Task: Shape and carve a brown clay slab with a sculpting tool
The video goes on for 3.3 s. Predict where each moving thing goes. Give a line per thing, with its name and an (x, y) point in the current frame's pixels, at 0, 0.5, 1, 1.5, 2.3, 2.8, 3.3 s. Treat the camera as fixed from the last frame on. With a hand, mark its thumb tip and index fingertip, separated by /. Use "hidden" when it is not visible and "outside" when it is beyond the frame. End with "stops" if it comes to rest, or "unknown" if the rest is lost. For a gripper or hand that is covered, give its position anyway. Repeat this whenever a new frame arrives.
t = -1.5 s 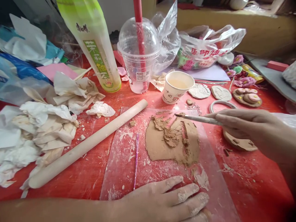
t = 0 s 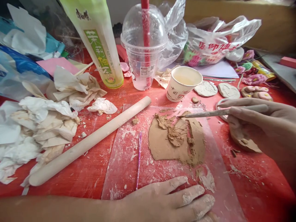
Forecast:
grey clay sculpting tool: hidden (214, 109) (208, 113) (209, 117) (210, 128) (218, 113) (211, 112)

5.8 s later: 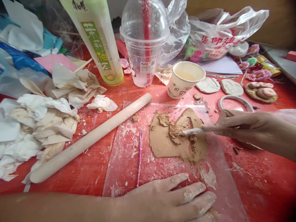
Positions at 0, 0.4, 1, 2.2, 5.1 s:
grey clay sculpting tool: hidden (225, 113) (206, 108) (232, 102) (261, 104)

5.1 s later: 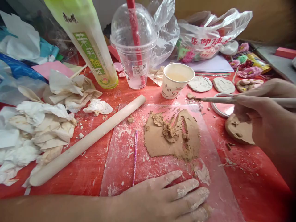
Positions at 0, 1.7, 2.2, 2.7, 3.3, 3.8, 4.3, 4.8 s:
grey clay sculpting tool: (245, 101) (218, 116) (212, 165) (238, 133) (218, 145) (212, 134) (230, 134) (233, 134)
right hand: (241, 98)/(248, 107) (217, 110)/(219, 118) (199, 155)/(207, 168) (225, 133)/(219, 145) (209, 146)/(209, 154) (207, 133)/(203, 140) (211, 134)/(209, 142) (219, 131)/(213, 142)

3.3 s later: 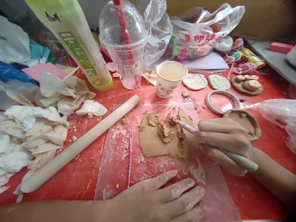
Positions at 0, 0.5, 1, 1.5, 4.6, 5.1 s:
grey clay sculpting tool: (212, 144) (206, 133) (223, 133) (226, 132) (218, 146) (220, 146)
left hand: (183, 219)/(202, 211) (181, 218)/(202, 212) (180, 217)/(201, 211) (180, 215)/(201, 212) (180, 216)/(202, 211) (179, 213)/(201, 209)
right hand: (203, 145)/(202, 153) (201, 132)/(197, 139) (205, 133)/(202, 141) (212, 130)/(207, 141) (205, 145)/(207, 151) (205, 143)/(210, 151)

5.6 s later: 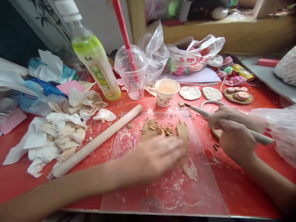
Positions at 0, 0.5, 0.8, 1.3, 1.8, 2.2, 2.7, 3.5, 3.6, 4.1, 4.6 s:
grey clay sculpting tool: (226, 123) (223, 125) (225, 119) (243, 108) (208, 114) (206, 112) (206, 114) (206, 114) (206, 114) (207, 113) (203, 121)
left hand: (170, 164)/(184, 153) (166, 150)/(182, 135) (167, 150)/(181, 131) (185, 132)/(194, 123) (173, 129)/(187, 131) (175, 134)/(194, 132) (176, 133)/(190, 133) (178, 136)/(193, 139) (175, 134)/(194, 135) (177, 129)/(186, 133) (150, 124)/(159, 117)
right hand: (220, 119)/(213, 130) (217, 123)/(212, 135) (221, 117)/(214, 128) (242, 95)/(229, 106) (208, 109)/(199, 113) (211, 107)/(203, 111) (211, 106)/(202, 111) (210, 107)/(202, 112) (210, 106)/(203, 111) (214, 104)/(205, 111) (203, 117)/(191, 116)

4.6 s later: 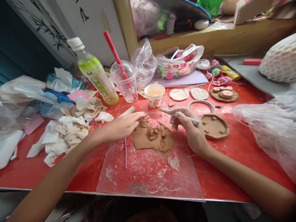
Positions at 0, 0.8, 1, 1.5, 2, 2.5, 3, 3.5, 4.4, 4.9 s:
grey clay sculpting tool: (179, 117) (180, 111) (181, 111) (184, 113) (185, 114) (187, 114) (186, 115) (187, 115) stops
left hand: (139, 121)/(148, 116) (135, 116)/(144, 109) (145, 111)/(142, 113) (146, 112)/(139, 111) (150, 113)/(143, 112) (157, 117)/(151, 114) (141, 121)/(135, 120) (140, 120)/(135, 120) (148, 119)/(142, 119) (152, 118)/(145, 119)
right hand: (178, 112)/(170, 113) (180, 109)/(174, 110) (181, 109)/(176, 109) (184, 107)/(183, 113) (184, 109)/(184, 116) (185, 110)/(185, 116) (184, 112)/(189, 120) stops

